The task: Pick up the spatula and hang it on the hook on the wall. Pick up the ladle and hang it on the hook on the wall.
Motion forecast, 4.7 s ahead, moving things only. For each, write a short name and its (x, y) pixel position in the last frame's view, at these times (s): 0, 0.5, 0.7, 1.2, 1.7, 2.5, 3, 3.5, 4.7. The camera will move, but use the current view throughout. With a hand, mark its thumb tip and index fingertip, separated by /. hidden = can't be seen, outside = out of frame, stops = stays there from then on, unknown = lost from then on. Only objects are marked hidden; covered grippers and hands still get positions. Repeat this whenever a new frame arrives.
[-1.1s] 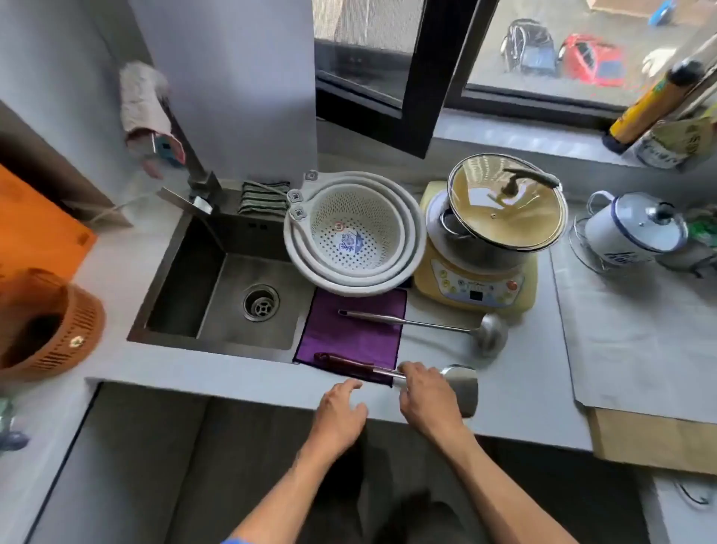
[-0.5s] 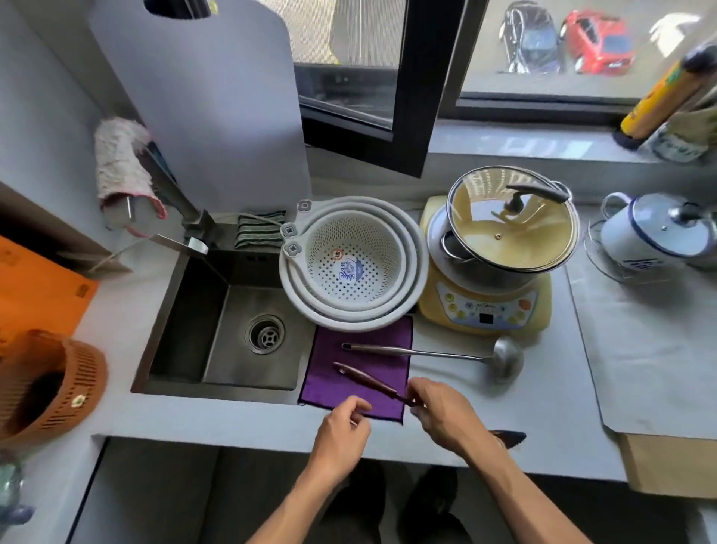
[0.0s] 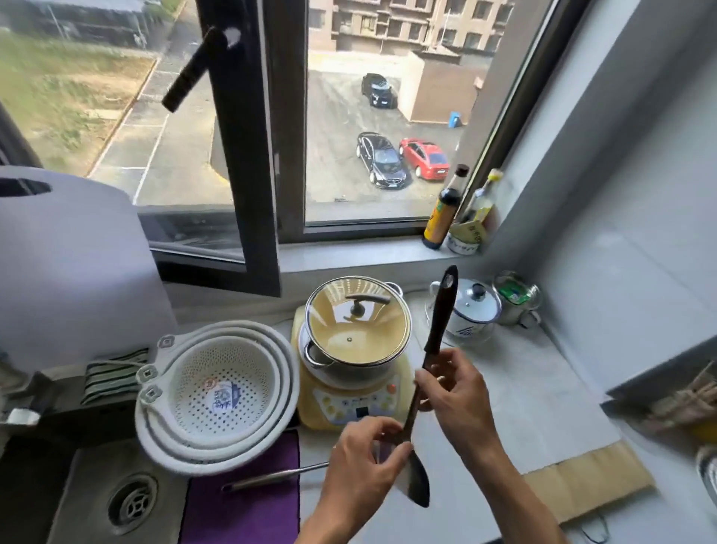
steel spatula with dark red handle: (422, 381) (615, 270) (678, 224) (707, 180) (708, 183) (695, 185) stops
stainless steel ladle: (319, 466) hidden hidden hidden hidden hidden hidden (331, 455) (622, 280)
left hand: (415, 444)/(409, 427) (562, 324)/(564, 312) (615, 281)/(619, 271) (659, 224)/(661, 217) (658, 226)/(659, 219) (656, 227)/(652, 219) (505, 353)/(496, 333) (347, 492)/(343, 474) (581, 342)/(590, 319)
right hand: (420, 366)/(428, 363) (589, 266)/(597, 268) (654, 217)/(658, 219) (692, 170)/(693, 172) (693, 176)/(696, 177) (674, 245)/(694, 225) (563, 323)/(564, 309) (353, 471)/(338, 457) (583, 300)/(584, 298)

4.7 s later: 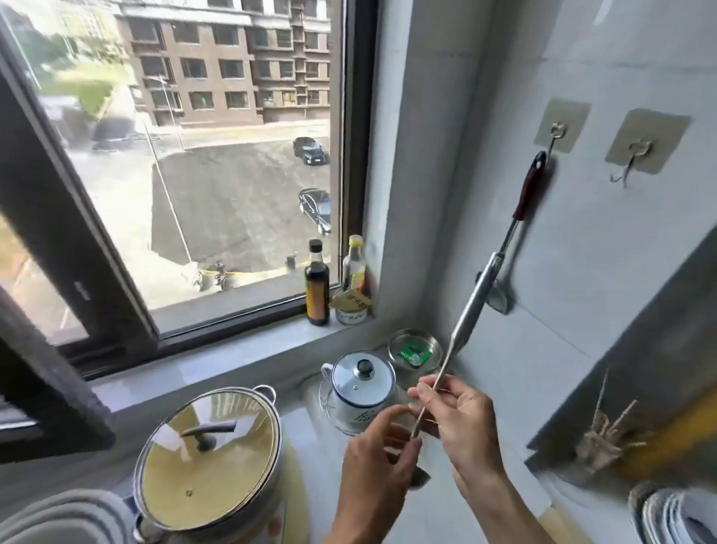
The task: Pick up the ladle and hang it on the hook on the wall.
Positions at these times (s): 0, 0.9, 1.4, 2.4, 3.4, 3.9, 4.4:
stainless steel ladle: (448, 359) (548, 273) (549, 267) (556, 270) (564, 260) stops
left hand: (421, 448)/(422, 417) (520, 328)/(528, 311) (522, 324)/(527, 307) (528, 320)/(532, 305) (483, 302)/(493, 264) (483, 309)/(495, 264) (484, 310)/(487, 264)
right hand: (419, 388)/(418, 388) (555, 256)/(543, 270) (559, 250)/(543, 262) (569, 294)/(573, 279) (539, 279)/(547, 283) (534, 282)/(538, 295) (528, 297)/(547, 291)

